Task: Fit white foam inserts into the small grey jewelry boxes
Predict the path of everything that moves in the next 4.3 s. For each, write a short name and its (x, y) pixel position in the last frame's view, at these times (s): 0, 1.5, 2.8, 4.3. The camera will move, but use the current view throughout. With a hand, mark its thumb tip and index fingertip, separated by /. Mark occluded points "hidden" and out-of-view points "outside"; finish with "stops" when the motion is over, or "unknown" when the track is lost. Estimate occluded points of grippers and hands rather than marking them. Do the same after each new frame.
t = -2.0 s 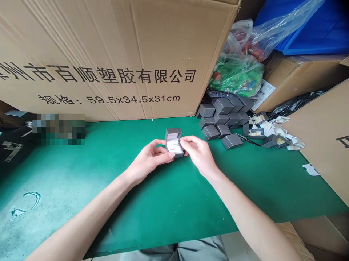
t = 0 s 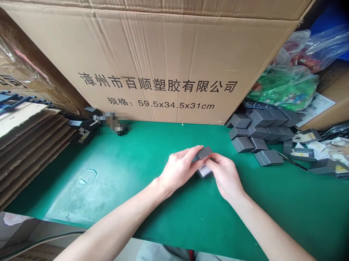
grey jewelry box: (120, 127) (142, 122) stops
left hand: (204, 160)/(204, 148) (148, 126)/(137, 112) (147, 124)/(137, 113) (146, 124)/(138, 114)

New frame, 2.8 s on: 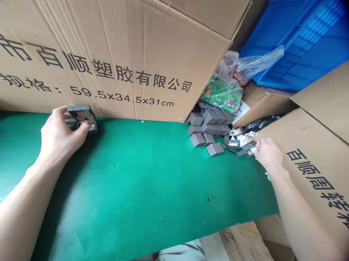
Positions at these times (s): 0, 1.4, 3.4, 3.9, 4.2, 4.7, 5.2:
grey jewelry box: (83, 120) (84, 121) (140, 144) (139, 144) (140, 144) (136, 144) (134, 138)
white lid liner insert: hidden hidden hidden hidden hidden (163, 150) (185, 146)
white foam insert: hidden hidden hidden hidden hidden (164, 157) (154, 156)
left hand: (91, 124)/(73, 108) (90, 124)/(75, 110) (142, 139)/(139, 138) (141, 139)/(139, 138) (141, 139)/(140, 139) (138, 139)/(133, 137) (139, 133)/(140, 131)
right hand: (259, 147)/(257, 147) (255, 151)/(254, 147) (262, 147)/(261, 143) (245, 139)/(246, 140) unknown

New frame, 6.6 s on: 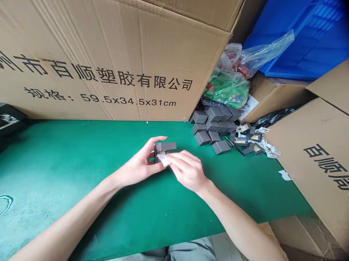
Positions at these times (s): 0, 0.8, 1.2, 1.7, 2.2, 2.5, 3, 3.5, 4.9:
grey jewelry box: (165, 151) (167, 154) (168, 154) (164, 154) (166, 154) (164, 155) (169, 161) (170, 162) (174, 155)
white lid liner insert: (163, 159) (163, 161) (163, 161) (161, 158) (162, 155) (162, 155) (165, 160) (166, 161) (171, 154)
left hand: (168, 163)/(168, 140) (165, 161)/(171, 145) (165, 160)/(171, 145) (161, 158)/(166, 143) (163, 159)/(169, 146) (163, 160)/(169, 149) (164, 166)/(172, 148) (164, 166)/(171, 145) (162, 158)/(171, 144)
right hand: (172, 162)/(161, 160) (169, 161)/(161, 163) (170, 161)/(162, 163) (168, 164)/(160, 159) (169, 166)/(160, 162) (168, 159)/(170, 142) (168, 157)/(168, 145) (168, 156)/(169, 152) (179, 153)/(172, 148)

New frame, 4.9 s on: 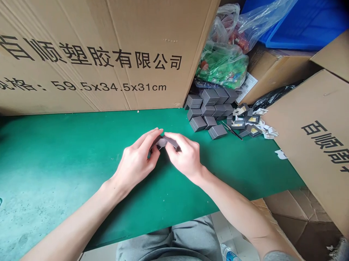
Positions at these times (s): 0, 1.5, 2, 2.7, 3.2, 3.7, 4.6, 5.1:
grey jewelry box: (166, 144) (164, 146) (165, 147) (166, 144) (164, 144) (131, 125) (130, 122) (133, 123)
white lid liner insert: (162, 143) (161, 145) (161, 146) (161, 144) (160, 143) (133, 124) (131, 119) (134, 120)
white foam insert: hidden hidden hidden hidden hidden (153, 146) (161, 146) (162, 146)
left hand: (154, 147)/(162, 132) (153, 145)/(160, 136) (153, 145)/(161, 139) (153, 145)/(161, 134) (153, 145)/(159, 135) (129, 130)/(127, 117) (121, 126)/(128, 119) (126, 126)/(132, 117)
right hand: (171, 141)/(163, 137) (170, 143)/(162, 140) (171, 144)/(162, 143) (169, 145)/(163, 136) (168, 143)/(160, 136) (170, 139)/(162, 135) (166, 147)/(165, 146) (163, 152)/(166, 148)

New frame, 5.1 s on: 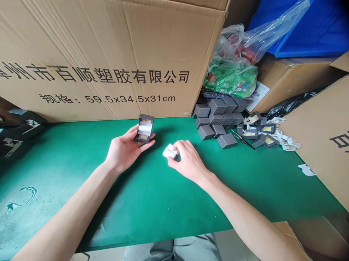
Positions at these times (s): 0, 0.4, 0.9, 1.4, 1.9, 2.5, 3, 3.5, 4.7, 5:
grey jewelry box: (145, 129) (150, 131) (167, 138) (167, 137) (167, 137) (163, 139) (163, 139) (168, 141) (169, 138) (168, 137)
white foam insert: (170, 152) (170, 148) (166, 147) (169, 144) (165, 144) (162, 143) (164, 144) (167, 149) (167, 143) (167, 143)
left hand: (139, 132)/(144, 124) (145, 133)/(150, 126) (161, 144)/(164, 131) (164, 144)/(165, 130) (163, 146)/(168, 132) (157, 140)/(163, 131) (161, 142)/(164, 129) (164, 146)/(167, 133) (165, 142)/(168, 135) (164, 141)/(168, 135)
right hand: (171, 157)/(174, 153) (173, 154)/(169, 147) (172, 153)/(164, 146) (174, 151)/(166, 144) (170, 153)/(161, 142) (172, 151)/(162, 143) (171, 143)/(170, 142) (172, 141)/(172, 142) (173, 145)/(169, 138) (168, 151)/(163, 136)

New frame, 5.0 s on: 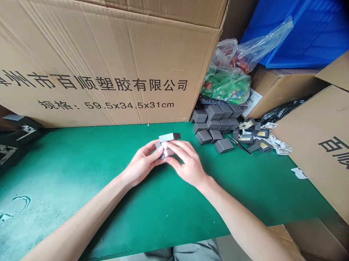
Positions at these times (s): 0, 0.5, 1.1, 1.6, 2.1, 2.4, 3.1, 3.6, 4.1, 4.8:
right hand: (168, 157)/(163, 143) (170, 158)/(162, 150) (170, 158)/(162, 151) (170, 158)/(163, 154) (180, 149)/(173, 146) (174, 149)/(172, 149) (171, 149)/(172, 147) (171, 148)/(172, 147) stops

